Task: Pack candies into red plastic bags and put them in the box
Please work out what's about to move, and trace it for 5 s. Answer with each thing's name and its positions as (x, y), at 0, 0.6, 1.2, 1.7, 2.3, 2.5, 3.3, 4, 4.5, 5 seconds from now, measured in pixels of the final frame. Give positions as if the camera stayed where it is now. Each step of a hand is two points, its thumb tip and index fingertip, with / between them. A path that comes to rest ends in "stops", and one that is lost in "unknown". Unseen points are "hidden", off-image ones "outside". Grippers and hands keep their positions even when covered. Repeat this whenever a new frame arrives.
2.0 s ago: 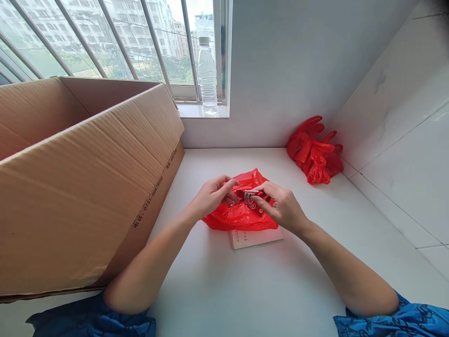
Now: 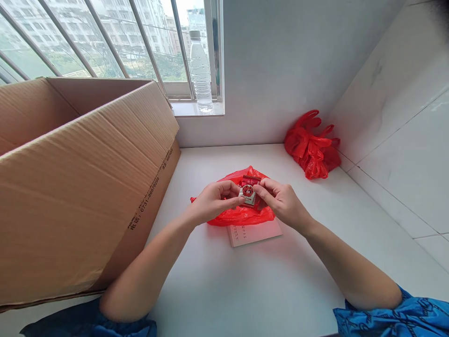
red plastic bag with dark red candies: (237, 202) (237, 202) (237, 202) (237, 202) (237, 202) (240, 202) (235, 201) (268, 203) (263, 202) (250, 205)
dark red and white candy packet: (248, 193) (249, 193) (250, 201) (250, 204) (236, 198) (234, 195) (225, 201) hidden hidden hidden
left hand: (247, 200)/(240, 200) (247, 200)/(243, 201) (254, 198)/(251, 212) (256, 197)/(244, 206) (236, 191)/(234, 198) (233, 194)/(232, 192) (197, 187)/(202, 189) (241, 158)/(244, 146) (249, 171)/(255, 158) (243, 169)/(251, 162)
right hand: (256, 187)/(257, 199) (256, 187)/(261, 200) (254, 189)/(260, 197) (253, 189)/(259, 197) (266, 179)/(260, 187) (262, 189)/(263, 190) (293, 177)/(299, 181) (237, 175)/(236, 151) (274, 143)/(267, 165) (261, 175)/(248, 174)

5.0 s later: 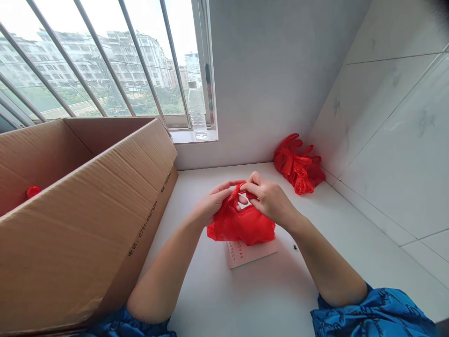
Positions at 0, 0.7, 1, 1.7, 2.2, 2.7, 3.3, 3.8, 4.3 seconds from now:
red plastic bag with dark red candies: (242, 222) (242, 227) (241, 227) (239, 229) (239, 229) (233, 202) (230, 215) (238, 216) (235, 216)
left hand: (237, 190)/(244, 183) (241, 187)/(240, 183) (236, 185)/(236, 187) (232, 186)/(239, 188) (240, 197)/(240, 184) (217, 180)/(216, 179) (219, 190)/(214, 179) (237, 212)/(237, 196) (234, 213)/(235, 198)
right hand: (254, 194)/(242, 194) (251, 193)/(244, 192) (253, 193)/(241, 194) (256, 188)/(242, 189) (252, 189)/(242, 192) (297, 180)/(284, 185) (260, 205)/(256, 188) (235, 220)/(234, 195) (233, 219)/(232, 198)

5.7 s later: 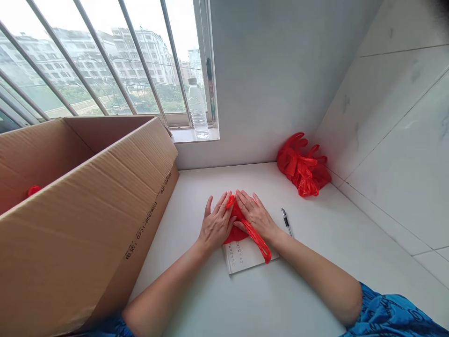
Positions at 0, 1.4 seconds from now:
left hand: (233, 215)/(236, 197) (236, 221)/(249, 215)
right hand: (234, 220)/(234, 196) (246, 211)/(247, 216)

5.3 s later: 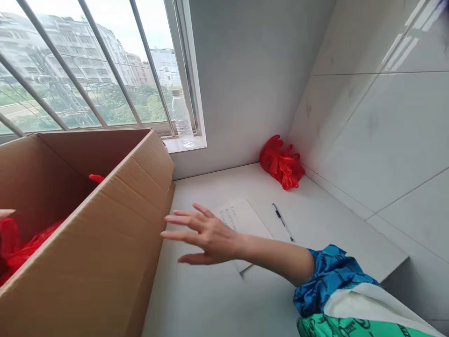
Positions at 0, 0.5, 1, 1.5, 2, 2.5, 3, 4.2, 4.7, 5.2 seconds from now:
red plastic bag with mixed candies: hidden (275, 162) (274, 177) (253, 196) (247, 222) (246, 226) (244, 221) (249, 241) (252, 249) (255, 253)
bunch of red plastic bags: (281, 163) (289, 162) (293, 174) (288, 177) stops
right hand: (178, 263)/(164, 240) (268, 174)/(270, 169) (278, 172)/(278, 171) (267, 186)/(256, 182) (255, 208)/(250, 207) (251, 215)/(253, 218) (266, 206)/(268, 209) (259, 232)/(266, 239) (249, 241)/(258, 241) (255, 250)/(269, 257)

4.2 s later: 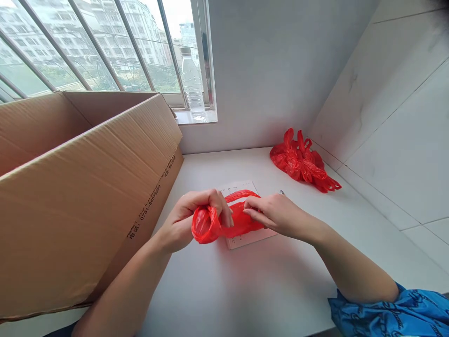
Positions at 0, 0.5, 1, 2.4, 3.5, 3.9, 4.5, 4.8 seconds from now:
red plastic bag with mixed candies: (232, 217) (235, 227) (235, 231) (244, 227) (238, 223) stops
pink candy packet: hidden hidden hidden (238, 227) (240, 193) (232, 186) (232, 187) (236, 201)
left hand: (224, 211)/(212, 225) (216, 223)/(211, 238) (219, 218)/(208, 235) (229, 232)/(240, 211) (229, 188)/(221, 195) (221, 184)/(217, 184) (223, 183)/(227, 187) (229, 194)/(226, 204)
right hand: (248, 212)/(256, 221) (237, 220)/(249, 222) (240, 229)/(255, 240) (258, 228)/(255, 216) (248, 200)/(244, 201) (251, 181)/(246, 181) (241, 188)/(243, 178) (238, 195)/(237, 198)

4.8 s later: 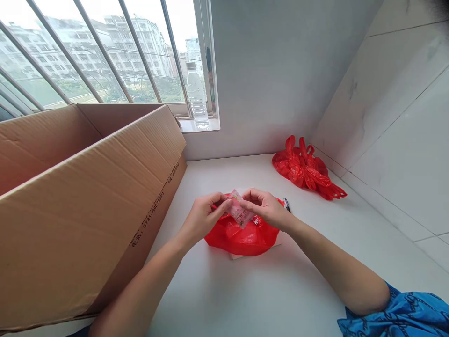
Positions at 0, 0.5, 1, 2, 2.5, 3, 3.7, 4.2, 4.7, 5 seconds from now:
pink candy packet: (239, 209) (239, 198) (241, 197) (240, 211) (242, 216) (241, 208) (242, 208) (241, 230) stops
dark red candy packet with white lettering: (255, 220) (255, 220) (255, 220) (255, 220) (255, 220) (255, 220) (255, 220) (255, 220) (255, 220) (247, 214)
left hand: (233, 201)/(229, 212) (237, 204)/(237, 206) (237, 206)/(234, 212) (236, 203)/(230, 212) (238, 206)/(233, 215) (241, 209)/(228, 218) (238, 205)/(234, 215) (225, 217)/(223, 212) (226, 218)/(225, 201) (239, 212)/(242, 203)
right hand: (242, 202)/(241, 205) (248, 193)/(250, 203) (251, 188)/(252, 197) (243, 200)/(248, 210) (242, 202)/(247, 210) (247, 195)/(249, 208) (243, 201)/(245, 206) (248, 217)/(241, 215) (261, 220)/(252, 211) (258, 219)/(246, 209)

